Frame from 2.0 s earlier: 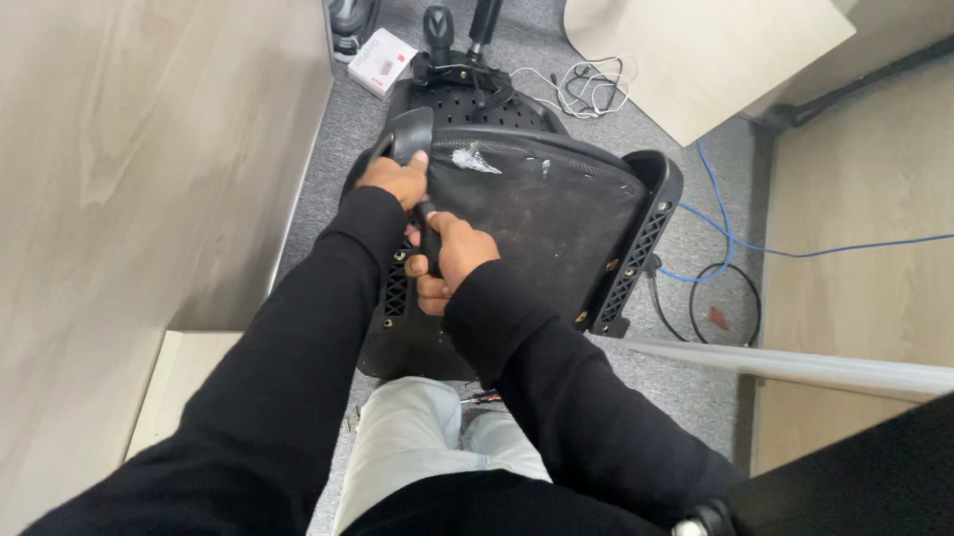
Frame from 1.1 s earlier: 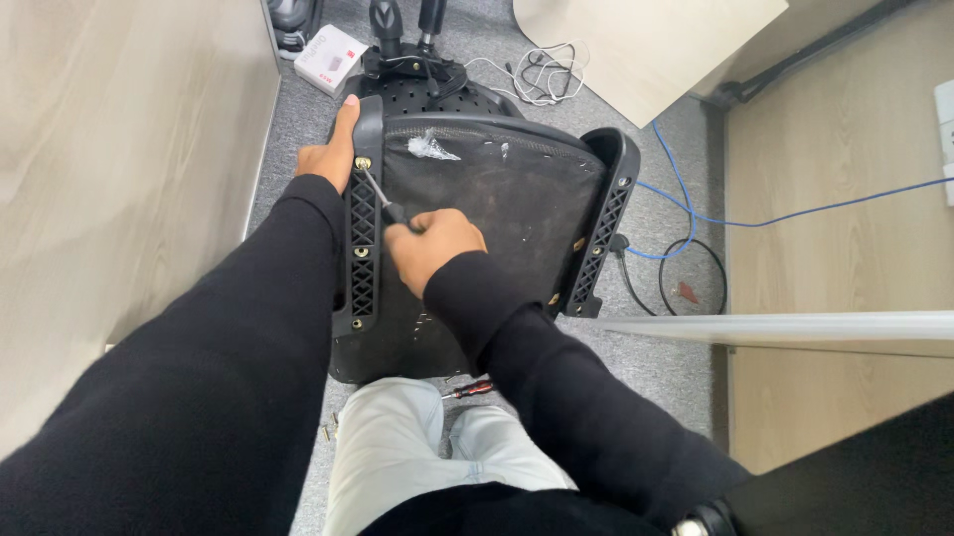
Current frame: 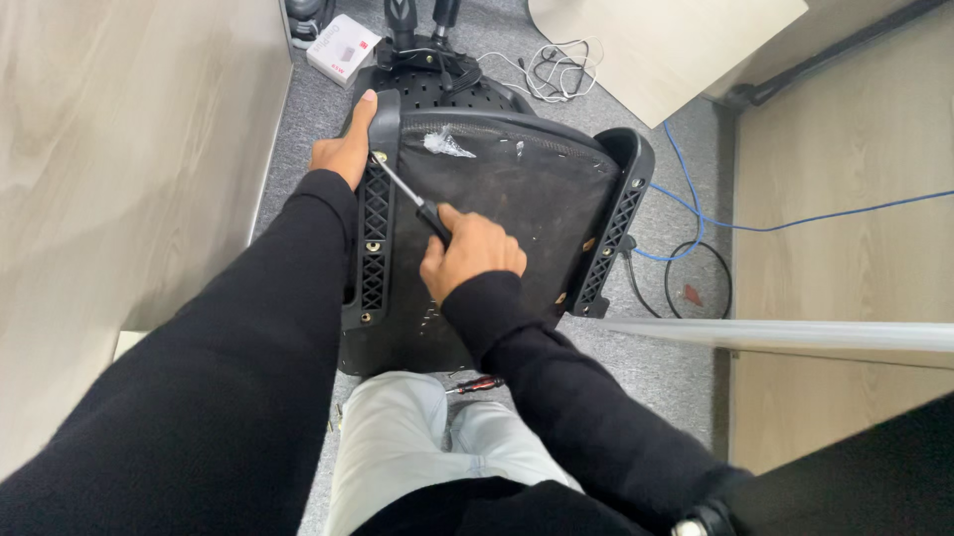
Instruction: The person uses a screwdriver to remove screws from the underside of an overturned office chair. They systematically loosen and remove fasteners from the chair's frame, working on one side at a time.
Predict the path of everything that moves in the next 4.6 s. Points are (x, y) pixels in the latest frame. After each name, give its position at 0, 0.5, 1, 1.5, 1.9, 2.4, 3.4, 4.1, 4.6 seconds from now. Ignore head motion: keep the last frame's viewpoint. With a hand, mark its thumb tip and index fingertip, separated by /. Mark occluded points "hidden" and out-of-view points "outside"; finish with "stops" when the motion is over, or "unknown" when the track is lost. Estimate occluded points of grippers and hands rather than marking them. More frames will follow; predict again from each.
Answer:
black-handled screwdriver: (431, 217) (421, 237) (416, 231) (408, 224) (407, 228) (442, 244) (454, 253) stops
brass screw: (379, 156) (378, 162) (376, 160) (373, 166) (380, 166) (386, 167) (372, 169) (363, 170) (367, 161)
left hand: (377, 99)/(349, 151) (372, 100)/(342, 150) (371, 100)/(350, 152) (374, 104)/(352, 156) (380, 162)/(358, 173) (377, 164)/(361, 165) (356, 165)/(341, 168) (343, 168)/(334, 160) (345, 157)/(333, 160)
right hand: (434, 239)/(441, 209) (419, 250)/(414, 260) (415, 245)/(412, 262) (413, 219)/(403, 232) (407, 232)/(400, 242) (440, 249)/(434, 258) (451, 263)/(444, 268) (457, 265)/(450, 272) (453, 266)/(449, 274)

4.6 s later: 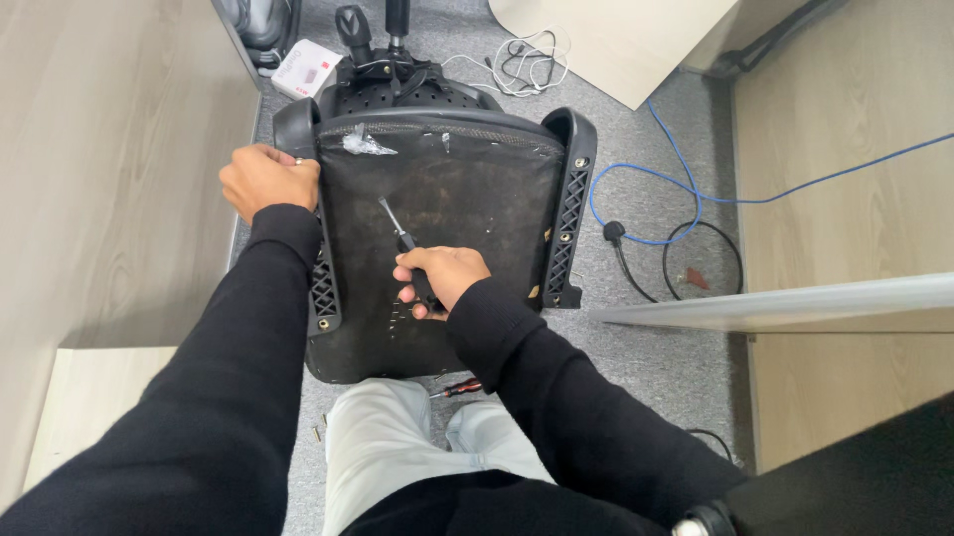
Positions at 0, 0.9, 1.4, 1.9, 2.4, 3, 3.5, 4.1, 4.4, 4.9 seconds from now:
black-handled screwdriver: (407, 246) (411, 238) (399, 242) (411, 255) (393, 253) (457, 234) (505, 248) (474, 243) (469, 240) (463, 237)
black office chair: (432, 219) (432, 219) (432, 219) (428, 213) (438, 221) (470, 227) (490, 237) (482, 235) (477, 235) (474, 234)
brass screw: (300, 161) (297, 176) (350, 174) (398, 173) stops
left hand: (299, 165)/(288, 169) (295, 183)/(280, 189) (305, 167)/(281, 178) (288, 109)/(292, 138) (312, 112)/(289, 156) (385, 102)/(367, 137) (417, 116)/(401, 166) (401, 105)/(389, 153) (396, 91)/(377, 139) (398, 95)/(374, 142)
right hand: (404, 256)/(402, 265) (405, 246)/(404, 262) (391, 250)/(392, 264) (407, 267)/(403, 268) (409, 262)/(399, 253) (484, 246)/(461, 237) (541, 258)/(522, 254) (498, 258)/(489, 249) (490, 254)/(484, 244) (481, 253)/(478, 243)

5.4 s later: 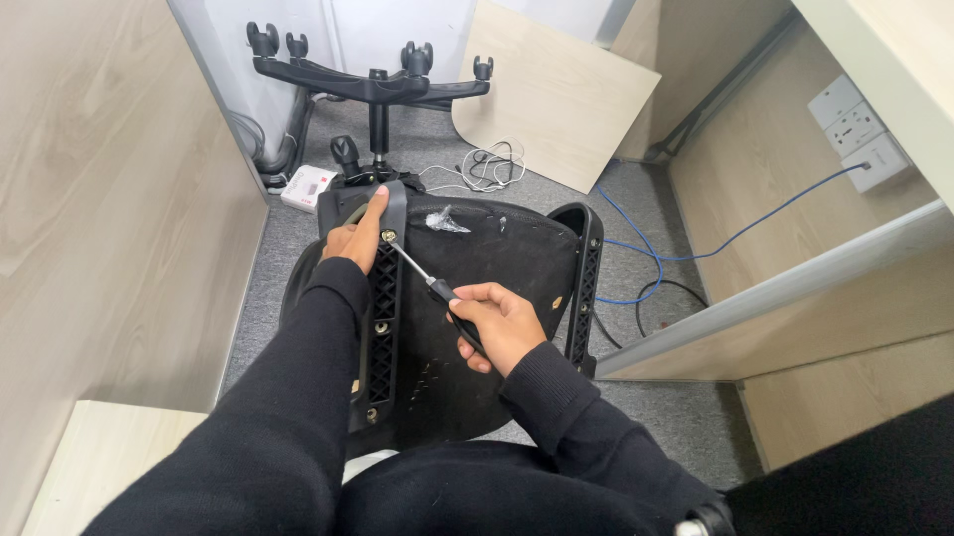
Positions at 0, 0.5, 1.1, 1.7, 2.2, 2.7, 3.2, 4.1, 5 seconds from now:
black-handled screwdriver: (443, 292) (443, 290) (444, 288) (439, 268) (431, 281) (429, 287) (428, 293) (413, 308) (330, 305)
black office chair: (453, 289) (453, 288) (451, 289) (452, 289) (448, 288) (447, 293) (446, 293) (414, 306) (400, 300)
brass screw: (388, 235) (387, 234) (388, 235) (388, 234) (383, 234) (384, 239) (386, 239) hidden (303, 263)
left hand: (382, 192)/(367, 235) (382, 193)/(365, 234) (383, 194)/(365, 236) (384, 193)/(364, 234) (375, 191)/(362, 238) (395, 195)/(369, 234) (396, 197)/(354, 235) (288, 241)/(281, 253) (322, 277)/(331, 291)
right hand: (456, 303)/(454, 298) (457, 301)/(454, 296) (457, 298)/(454, 292) (444, 286)/(450, 268) (439, 286)/(429, 289) (437, 297)/(425, 301) (435, 317)/(439, 289) (405, 327)/(417, 331) (315, 323)/(320, 331)

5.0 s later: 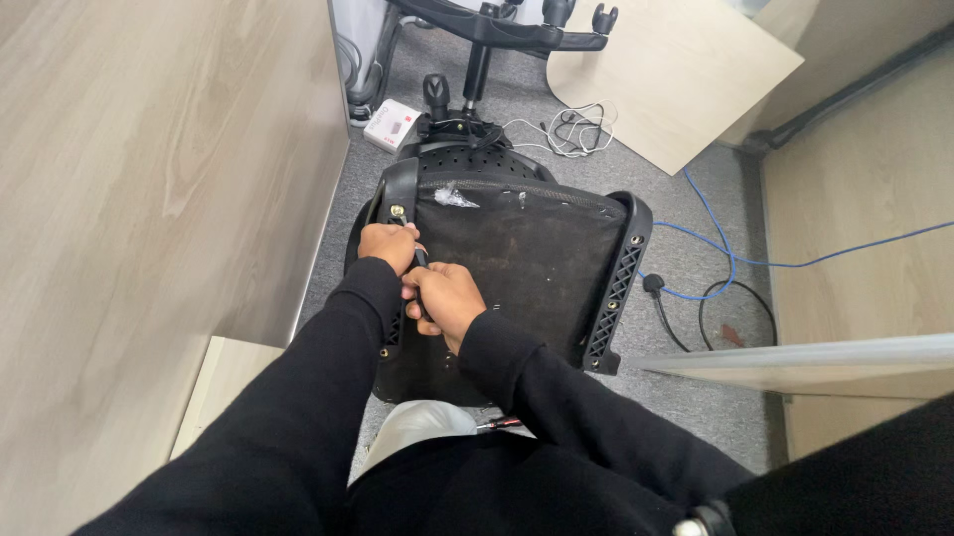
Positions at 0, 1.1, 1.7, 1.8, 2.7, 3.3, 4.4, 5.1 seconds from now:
black-handled screwdriver: (420, 259) (411, 257) (409, 262) (409, 261) (409, 259) (400, 268) (410, 257) (420, 239)
left hand: (413, 228)/(419, 242) (406, 228)/(414, 239) (404, 227)/(410, 239) (405, 227)/(410, 238) (412, 224)/(417, 234) (401, 218)/(390, 222) (401, 218)/(406, 233) (405, 161)/(393, 199)
right hand: (409, 278)/(413, 287) (399, 272)/(399, 283) (399, 275)/(400, 286) (399, 274)/(399, 282) (402, 265)/(396, 283) (399, 265)/(399, 271) (414, 232)/(406, 246) (423, 228)/(413, 240)

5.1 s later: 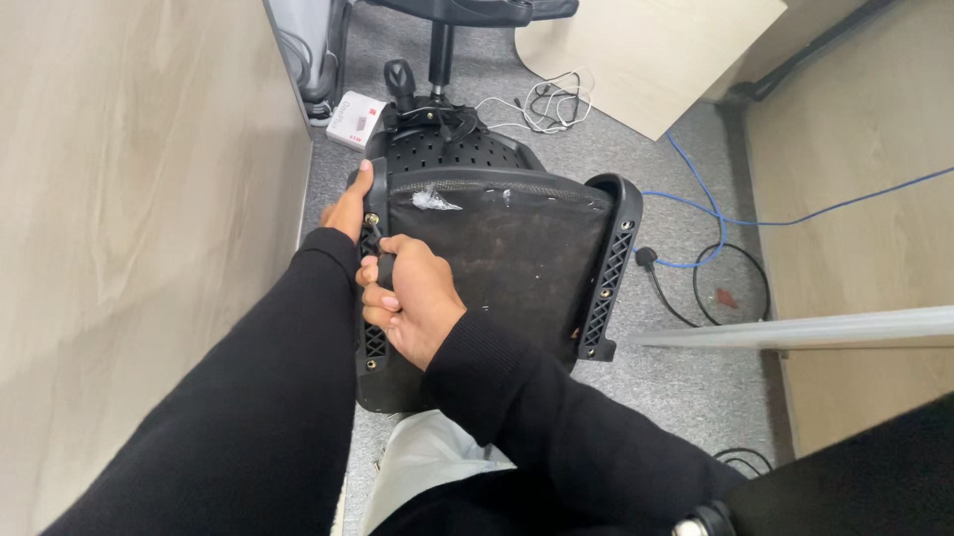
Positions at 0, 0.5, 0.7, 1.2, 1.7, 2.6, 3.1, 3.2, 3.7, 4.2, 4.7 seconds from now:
black-handled screwdriver: (385, 259) (377, 281) (384, 278) (370, 281) (375, 274) (364, 289) (362, 289) (364, 287) (358, 286) (376, 293) (385, 280)
black office chair: (480, 268) (474, 271) (478, 272) (458, 281) (458, 281) (458, 281) (458, 281) (458, 281) (458, 281) (458, 281) (473, 278)
left hand: (364, 162)/(359, 199) (369, 172)/(346, 213) (359, 169)/(349, 211) (372, 222)/(366, 235) (369, 227)/(359, 226) (366, 227)/(354, 220) (365, 227)/(350, 220) (366, 226)/(352, 219) (380, 224)/(368, 216) (377, 230)/(361, 217) (363, 167)/(378, 196)
right hand: (387, 245)/(376, 262) (364, 296)/(376, 306) (369, 291)/(379, 302) (378, 275)/(362, 294) (364, 276)/(364, 294) (362, 278)/(349, 294) (364, 275)/(351, 295) (361, 271)/(354, 292) (357, 263)/(350, 281) (379, 270)/(366, 296) (394, 271)/(362, 276)

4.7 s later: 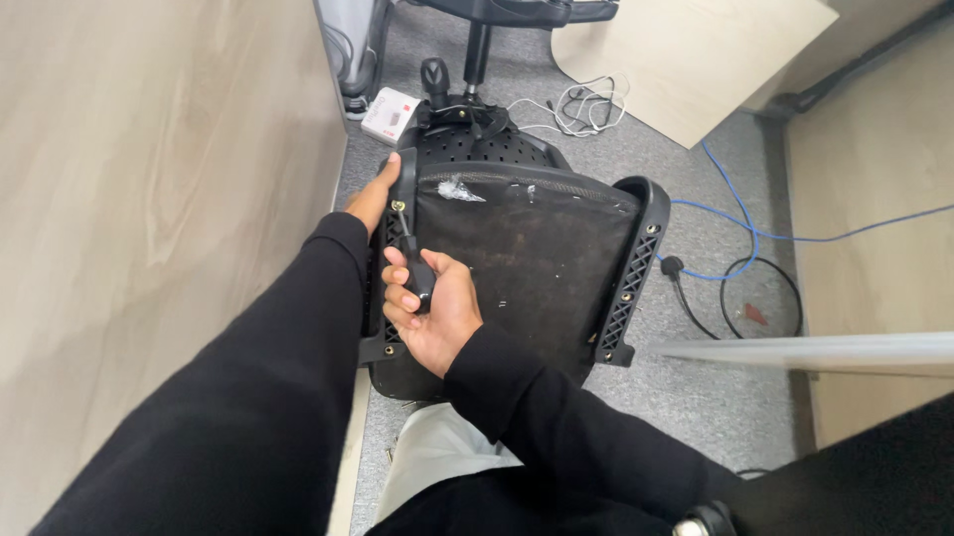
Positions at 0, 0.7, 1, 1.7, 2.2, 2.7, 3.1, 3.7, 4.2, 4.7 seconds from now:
black-handled screwdriver: (414, 261) (402, 257) (409, 269) (416, 265) (413, 265) (412, 263) (404, 263) (426, 270) (445, 271) (461, 269)
brass screw: (398, 205) (394, 203) (395, 203) (393, 206) (390, 207) (390, 207) (387, 206) (387, 204) (385, 206) (379, 203)
left hand: (398, 152)/(409, 183) (397, 154)/(375, 194) (401, 157)/(370, 197) (392, 155)/(388, 181) (389, 156)/(388, 184) (389, 157)/(388, 185) (388, 156)/(387, 184) (392, 203)/(373, 201) (387, 209)/(377, 210) (385, 204)/(369, 206)
right hand: (423, 252)/(393, 255) (402, 263)/(387, 277) (402, 282)/(410, 285) (415, 275)/(410, 296) (412, 276)/(407, 296) (409, 273)/(407, 296) (401, 270)/(400, 290) (426, 278)/(421, 295) (444, 278)/(439, 293) (458, 276)/(455, 293)

